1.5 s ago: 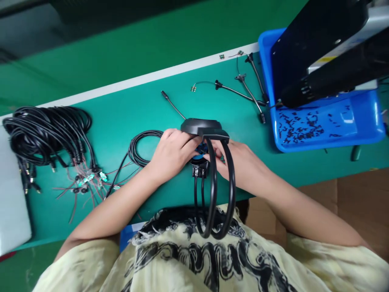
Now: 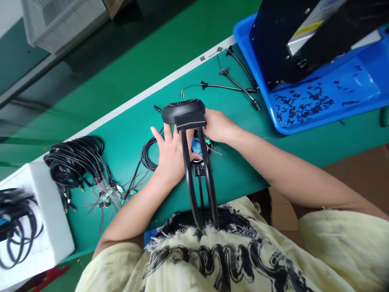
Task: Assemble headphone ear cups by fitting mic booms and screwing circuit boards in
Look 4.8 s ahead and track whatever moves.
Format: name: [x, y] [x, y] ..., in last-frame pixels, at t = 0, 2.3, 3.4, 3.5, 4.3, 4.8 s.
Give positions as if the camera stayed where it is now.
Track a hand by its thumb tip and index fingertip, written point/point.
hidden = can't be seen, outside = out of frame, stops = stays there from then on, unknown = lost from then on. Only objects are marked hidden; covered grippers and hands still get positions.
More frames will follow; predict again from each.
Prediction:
black and blue headphones with cable: [191, 140] [67, 75] stops
black and blue headphones: [15, 225] hidden [177, 164] [180, 162] [196, 162] [198, 160]
right hand: [194, 126]/[193, 122] [146, 236]/outside [172, 122]/[168, 117] [182, 119]/[176, 113] [202, 193]/[197, 173] [213, 139]/[206, 137]

